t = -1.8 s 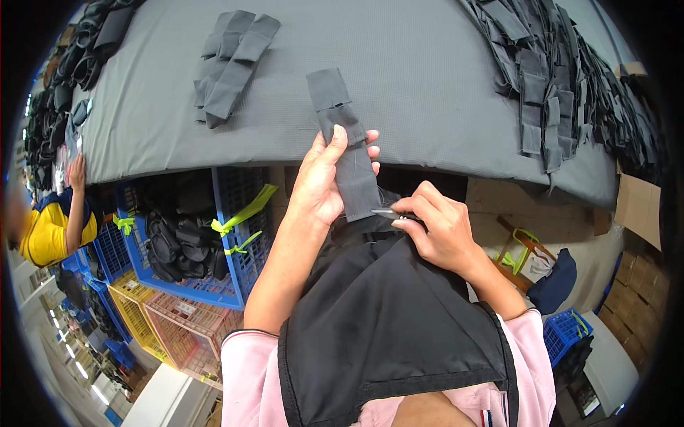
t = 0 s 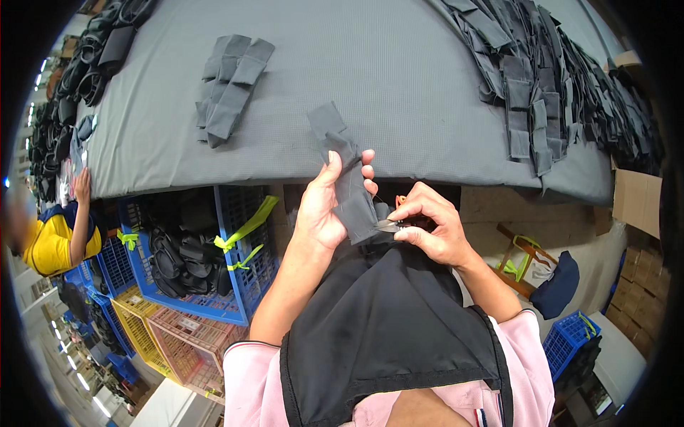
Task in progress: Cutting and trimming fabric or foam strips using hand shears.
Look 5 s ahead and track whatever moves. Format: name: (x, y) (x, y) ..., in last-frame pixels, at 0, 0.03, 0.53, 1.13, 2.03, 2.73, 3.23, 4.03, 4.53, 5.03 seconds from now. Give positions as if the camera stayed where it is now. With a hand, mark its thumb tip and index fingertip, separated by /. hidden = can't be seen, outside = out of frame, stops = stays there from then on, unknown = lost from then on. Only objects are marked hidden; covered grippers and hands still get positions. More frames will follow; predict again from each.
metal thread snips with orange loop: (400, 224) (400, 224) (390, 231) (374, 235) (397, 219) (407, 209) (401, 214) (400, 221) (404, 226) (392, 225)
gray stitched fabric strip: (347, 174) (348, 174) (340, 162) (348, 167) (351, 161) (348, 158) (355, 163) (360, 165) (368, 173) (372, 171)
left hand: (328, 151)/(355, 153) (329, 151)/(354, 153) (323, 142)/(340, 140) (335, 147)/(352, 149) (340, 146)/(359, 142) (342, 139)/(352, 145) (348, 146)/(358, 153) (353, 151)/(361, 155) (365, 158)/(372, 162) (363, 155)/(375, 162)
right hand: (396, 234)/(395, 216) (396, 233)/(395, 215) (390, 237)/(392, 223) (384, 240)/(378, 225) (388, 226)/(384, 202) (404, 215)/(406, 193) (404, 220)/(402, 201) (405, 229)/(407, 214) (407, 232)/(410, 219) (396, 233)/(399, 217)

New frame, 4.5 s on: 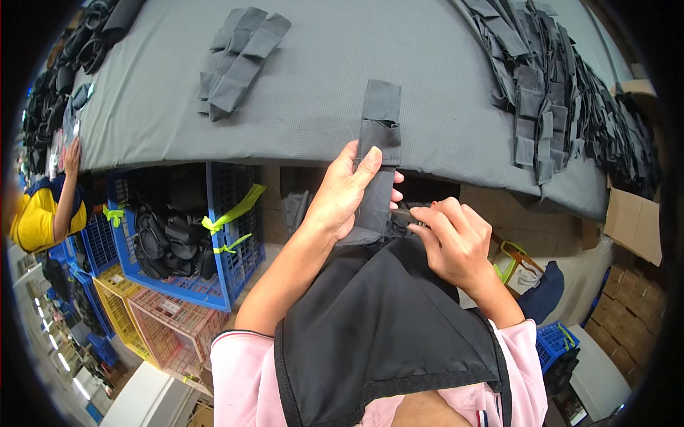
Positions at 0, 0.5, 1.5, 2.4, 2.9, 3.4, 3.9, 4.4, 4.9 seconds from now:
metal thread snips with orange loop: (413, 219) (399, 217) (420, 187) (396, 152) (419, 201) (420, 203) (406, 198) (423, 195) (372, 263)
gray stitched fabric strip: (379, 161) (385, 159) (389, 183) (378, 204) (368, 199) (372, 199) (373, 207) (352, 196) (352, 194)
left hand: (380, 145)/(382, 151) (379, 142)/(387, 151) (390, 210)/(372, 157) (394, 222)/(374, 197) (386, 210)/(372, 165) (388, 223)/(375, 173) (388, 247)/(378, 184) (350, 161)/(354, 154) (329, 125)/(355, 136)
right hand: (414, 226)/(420, 213) (401, 226)/(407, 209) (412, 186)/(409, 172) (384, 157)/(380, 166) (411, 208)/(421, 189) (413, 208)/(420, 195) (403, 208)/(407, 190) (406, 209)/(414, 187) (374, 242)/(363, 227)

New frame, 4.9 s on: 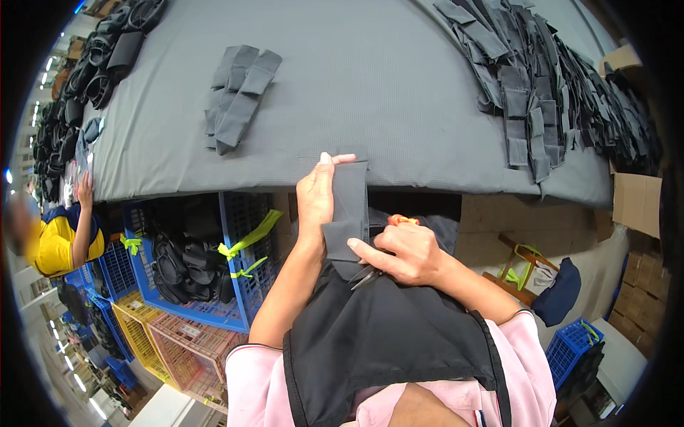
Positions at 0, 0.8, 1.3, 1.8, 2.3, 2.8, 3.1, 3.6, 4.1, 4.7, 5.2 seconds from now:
metal thread snips with orange loop: (371, 275) (391, 281) (422, 244) (414, 199) (419, 219) (465, 219) (389, 245) (407, 195) (411, 205) (411, 207) (392, 207)
gray stitched fabric strip: (348, 213) (353, 214) (362, 209) (383, 221) (370, 206) (353, 190) (364, 189) (364, 189) (370, 199) (369, 197) (368, 193)
left hand: (323, 152)/(349, 159) (292, 148)/(313, 174) (375, 226)/(339, 152) (398, 272)/(355, 187) (391, 250)/(354, 180) (363, 204)/(366, 174) (326, 183)/(376, 180) (377, 214)/(367, 193) (375, 204)/(371, 204) (379, 208)/(376, 208) (381, 211)/(373, 210)
right hand: (372, 256)/(359, 243) (385, 260)/(376, 256) (400, 236)/(384, 231) (391, 211)/(384, 198) (396, 223)/(400, 215) (452, 222)/(450, 230) (397, 233)/(386, 218) (386, 205)/(393, 205) (406, 212)/(411, 191) (404, 217)/(408, 194) (393, 212)/(392, 190)

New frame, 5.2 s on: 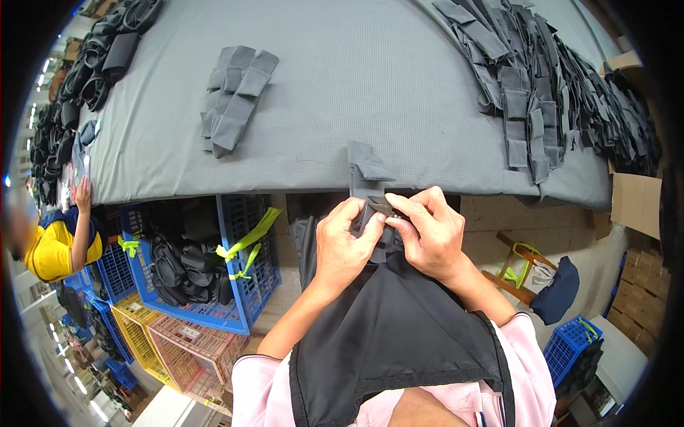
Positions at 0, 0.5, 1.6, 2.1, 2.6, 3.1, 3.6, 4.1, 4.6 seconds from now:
metal thread snips with orange loop: (392, 211) (403, 212) (405, 223) (401, 223) (402, 224) (400, 227) (412, 228) (392, 234) (402, 232)
gray stitched fabric strip: (368, 196) (367, 197) (366, 216) (367, 216) (368, 217) (371, 218) (373, 225) (376, 223) (378, 224)
left hand: (381, 215)/(373, 214) (380, 213)/(368, 216) (359, 194)/(364, 197) (359, 193)/(364, 198) (360, 193)/(363, 202) (362, 195)/(367, 203) (369, 199)/(373, 202) (370, 198)/(375, 200) (372, 200)/(373, 208)
right hand: (393, 217)/(393, 195) (400, 216)/(402, 196) (398, 230)/(404, 212) (401, 230)/(404, 214) (403, 229)/(407, 215) (400, 236)/(405, 220) (404, 240)/(412, 224) (397, 242)/(402, 232) (408, 238)/(411, 224)

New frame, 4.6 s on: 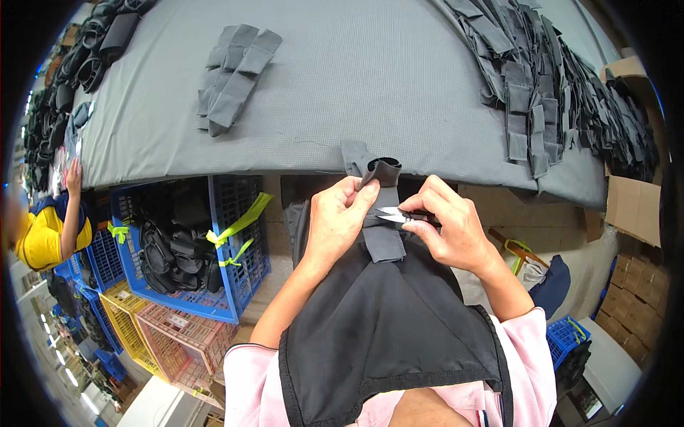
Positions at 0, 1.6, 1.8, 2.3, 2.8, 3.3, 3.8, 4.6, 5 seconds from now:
metal thread snips with orange loop: (404, 217) (497, 113) (497, 78) (443, 129) (428, 131) (430, 140) (426, 170) (398, 171) (407, 165)
gray stitched fabric strip: (382, 206) (238, 68) stops
gray stitched fabric strip: (491, 35) (491, 35) (494, 36) (415, 103) (410, 127) (403, 154) (396, 187) (390, 193) (398, 193)
left hand: (373, 183)/(374, 192) (191, 130)/(201, 98) (236, 114)/(229, 85) (422, 125)/(396, 102) (429, 161)/(410, 122) (375, 155)/(379, 142) (377, 146)/(380, 158) (382, 153)/(397, 161) (396, 152)/(393, 162)
right hand: (410, 223)/(414, 208) (482, 110)/(484, 107) (485, 76)/(498, 72) (426, 125)/(429, 124) (411, 139)/(410, 126) (423, 153)/(413, 129) (412, 176)/(418, 157) (404, 174)/(409, 164) (407, 168)/(413, 159)

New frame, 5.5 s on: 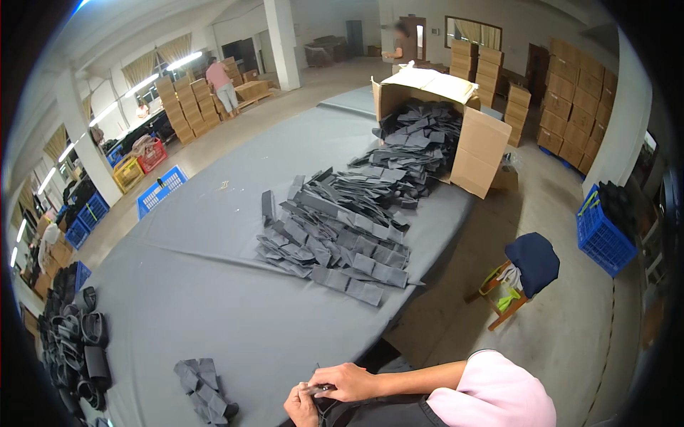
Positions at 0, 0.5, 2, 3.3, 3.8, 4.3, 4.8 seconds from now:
metal thread snips with orange loop: (320, 389) (317, 391) (323, 392) (342, 408) (346, 405) (352, 383) (352, 373)
gray stitched fabric strip: (324, 405) (323, 406) (311, 411) outside (322, 426) (320, 408) (324, 392)
left hand: (301, 383)/(312, 390) (303, 388)/(313, 394) (300, 392)/(315, 395) (336, 396)/(346, 409) (338, 395)/(350, 405) (317, 383)/(330, 389) (325, 381)/(316, 374)
right hand: (320, 393)/(315, 386) (320, 391)/(313, 387) (338, 390)/(316, 386) (354, 395)/(339, 402) (356, 397)/(340, 401) (345, 391)/(342, 387) (345, 382)/(343, 378)

